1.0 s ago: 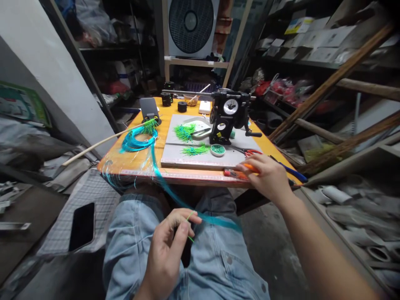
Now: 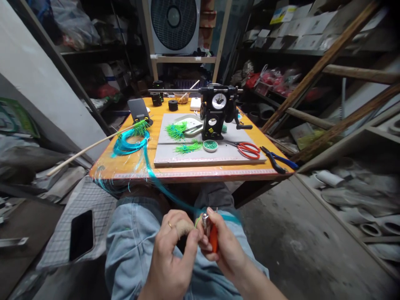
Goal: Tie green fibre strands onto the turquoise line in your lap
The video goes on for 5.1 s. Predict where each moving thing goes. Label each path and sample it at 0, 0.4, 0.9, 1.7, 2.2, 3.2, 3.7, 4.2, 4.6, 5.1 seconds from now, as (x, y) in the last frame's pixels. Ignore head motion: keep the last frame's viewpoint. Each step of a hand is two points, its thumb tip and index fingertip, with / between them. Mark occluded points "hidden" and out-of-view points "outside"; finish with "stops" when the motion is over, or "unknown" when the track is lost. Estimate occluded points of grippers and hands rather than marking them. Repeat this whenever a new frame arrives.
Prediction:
translucent orange lighter: (207, 228) (207, 229) (207, 230) (229, 174) (234, 172) stops
orange-handled needle tool: (214, 238) (214, 239) (214, 240) (232, 180) (232, 243) (221, 241) (215, 241) (194, 236) (80, 175) (107, 150)
green fibre strand: (198, 222) (198, 222) (198, 223) (195, 228) (195, 230) (195, 233) (189, 234) (171, 234) (54, 188) (110, 128)
left hand: (194, 230)/(200, 246) (196, 229)/(202, 248) (196, 231)/(203, 248) (188, 237)/(192, 257) (196, 234)/(196, 257) (189, 233)/(190, 238) (182, 236)/(185, 240) (162, 234)/(159, 240) (3, 282)/(20, 274) (22, 271)/(33, 260)
right hand: (205, 207)/(203, 236) (203, 207)/(202, 238) (204, 207)/(204, 241) (230, 175)/(221, 166) (218, 229)/(196, 221) (204, 233)/(200, 240) (197, 236)/(193, 240) (179, 233)/(174, 239) (62, 185)/(57, 186) (101, 152)/(102, 151)

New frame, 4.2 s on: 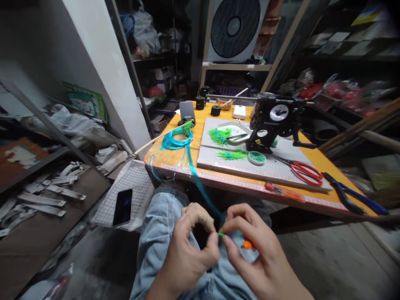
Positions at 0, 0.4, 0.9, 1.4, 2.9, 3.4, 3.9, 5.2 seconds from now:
orange-handled needle tool: (248, 245) (157, 158) (169, 142) (251, 217) (318, 264) (264, 241) (241, 153) (268, 250)
green fibre strand: (221, 234) (140, 164) (176, 124) hidden hidden hidden hidden hidden
left hand: (209, 231)/(210, 235) (115, 222)/(122, 220) (119, 219)/(124, 213) (204, 198)/(198, 194) (191, 191)/(186, 195) (243, 235)/(248, 226) (220, 216)/(220, 219) (245, 232)/(241, 234)
right hand: (229, 237)/(225, 240) (145, 163)/(142, 163) (165, 142)/(165, 142) (233, 206)/(233, 214) (290, 243)/(290, 262) (244, 228)/(248, 244) (234, 155)/(231, 155) (245, 226)/(233, 228)

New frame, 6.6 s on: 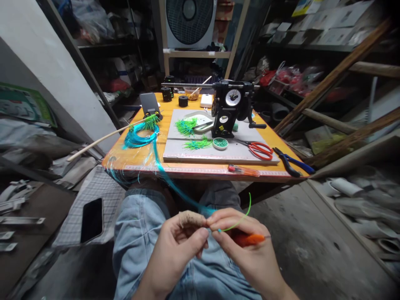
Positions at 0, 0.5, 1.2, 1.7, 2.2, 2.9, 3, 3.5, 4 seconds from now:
orange-handled needle tool: (250, 239) (230, 232) (224, 233) (224, 233) (224, 234) (237, 231) stops
green fibre strand: (239, 221) (226, 209) (217, 213) (217, 213) (217, 214) (234, 223) (229, 219) (228, 218) (233, 213)
left hand: (209, 229)/(209, 228) (207, 220)/(204, 226) (207, 224)/(200, 234) (207, 224)/(199, 234) (205, 223)/(199, 233) (202, 222)/(203, 225) (203, 224)/(203, 223) (195, 225)/(197, 220) (194, 225)/(197, 223)
right hand: (211, 232)/(210, 234) (212, 216)/(212, 217) (208, 217)/(209, 216) (207, 216)/(208, 216) (206, 217)/(208, 216) (208, 221)/(210, 223) (208, 220)/(208, 224) (206, 220)/(205, 225) (209, 217)/(208, 222)

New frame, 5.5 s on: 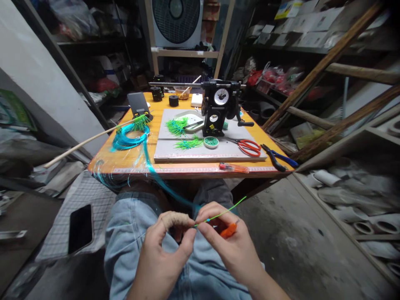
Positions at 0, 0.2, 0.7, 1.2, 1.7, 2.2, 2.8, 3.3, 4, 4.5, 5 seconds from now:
orange-handled needle tool: (228, 231) (229, 230) (212, 244) (223, 151) (218, 137) (222, 196) (224, 202) (224, 202) (223, 205) (223, 209) (234, 217)
green fibre strand: (222, 213) (222, 213) (207, 212) (184, 204) (185, 206) (191, 219) (194, 224) (193, 225) (193, 225) (195, 219) (197, 219)
left hand: (189, 229)/(193, 227) (185, 228)/(188, 226) (192, 216)/(195, 206) (186, 207)/(183, 201) (185, 208)/(182, 212) (192, 220)/(185, 231) (195, 226)/(187, 235) (194, 228)/(188, 236) (194, 228)/(188, 236) (194, 219)/(192, 224) (189, 218)/(191, 218)
right hand: (199, 222)/(198, 227) (198, 222)/(199, 227) (182, 260)/(182, 264) (213, 152)/(206, 157) (216, 141)/(217, 146) (195, 210)/(197, 211) (197, 216)/(197, 216) (197, 216)/(198, 216) (196, 222)/(197, 220) (195, 223)/(189, 212) (214, 218)/(213, 223)

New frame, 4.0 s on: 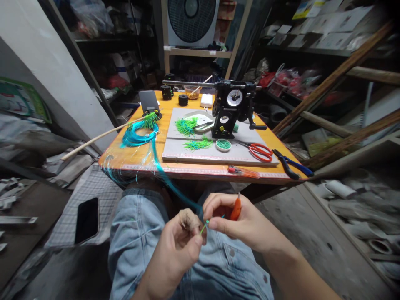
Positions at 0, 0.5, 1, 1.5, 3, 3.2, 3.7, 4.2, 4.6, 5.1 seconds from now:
orange-handled needle tool: (236, 210) (235, 214) (249, 224) (237, 229) (253, 250) (241, 240) (247, 253) (238, 239) (237, 235) (234, 237)
green fibre strand: (203, 228) (205, 222) (207, 222) (201, 228) (193, 219) (193, 221) (207, 221) (206, 216) (206, 219) (203, 222)
left hand: (204, 231)/(196, 239) (204, 222)/(200, 227) (197, 221)/(200, 221) (196, 223)/(188, 212) (192, 221)/(193, 205) (190, 224)/(187, 209) (200, 222)/(202, 221) (203, 226)/(209, 224) (200, 222)/(206, 227) (199, 226)/(198, 226)
right hand: (207, 226)/(207, 223) (206, 227)/(199, 214) (227, 223)/(225, 228) (204, 239)/(214, 224) (221, 227)/(211, 234) (211, 228)/(208, 221) (228, 224)/(215, 220) (212, 224)/(207, 229) (212, 222)/(211, 230) (208, 225)/(207, 235)

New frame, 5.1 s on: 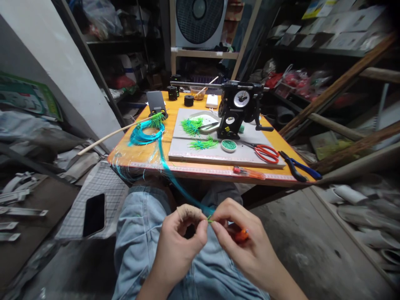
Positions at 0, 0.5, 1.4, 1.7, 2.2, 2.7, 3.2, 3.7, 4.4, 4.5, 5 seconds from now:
orange-handled needle tool: (240, 235) (228, 241) (229, 244) (232, 231) (227, 221) (220, 226) (222, 227) (229, 223) (208, 219) (208, 220) (210, 223)
green fibre strand: (209, 220) (199, 212) (197, 212) (203, 216) (200, 212) (202, 216) (206, 220) (205, 223) (199, 209) (200, 210) (202, 214)
left hand: (204, 223)/(204, 224) (199, 209)/(194, 215) (197, 209)/(193, 217) (200, 213)/(198, 217) (198, 210)/(195, 215) (198, 212)/(199, 217) (200, 218)/(203, 223) (203, 219)/(203, 226) (196, 214)/(198, 218) stops
right hand: (214, 222)/(213, 232) (195, 238)/(197, 251) (196, 245)/(199, 257) (204, 221)/(202, 218) (211, 224)/(205, 203) (214, 225)/(201, 217) (220, 233)/(203, 226) (225, 228)/(204, 224) (206, 221)/(199, 232) (206, 221)/(202, 236) (209, 224)/(202, 237)

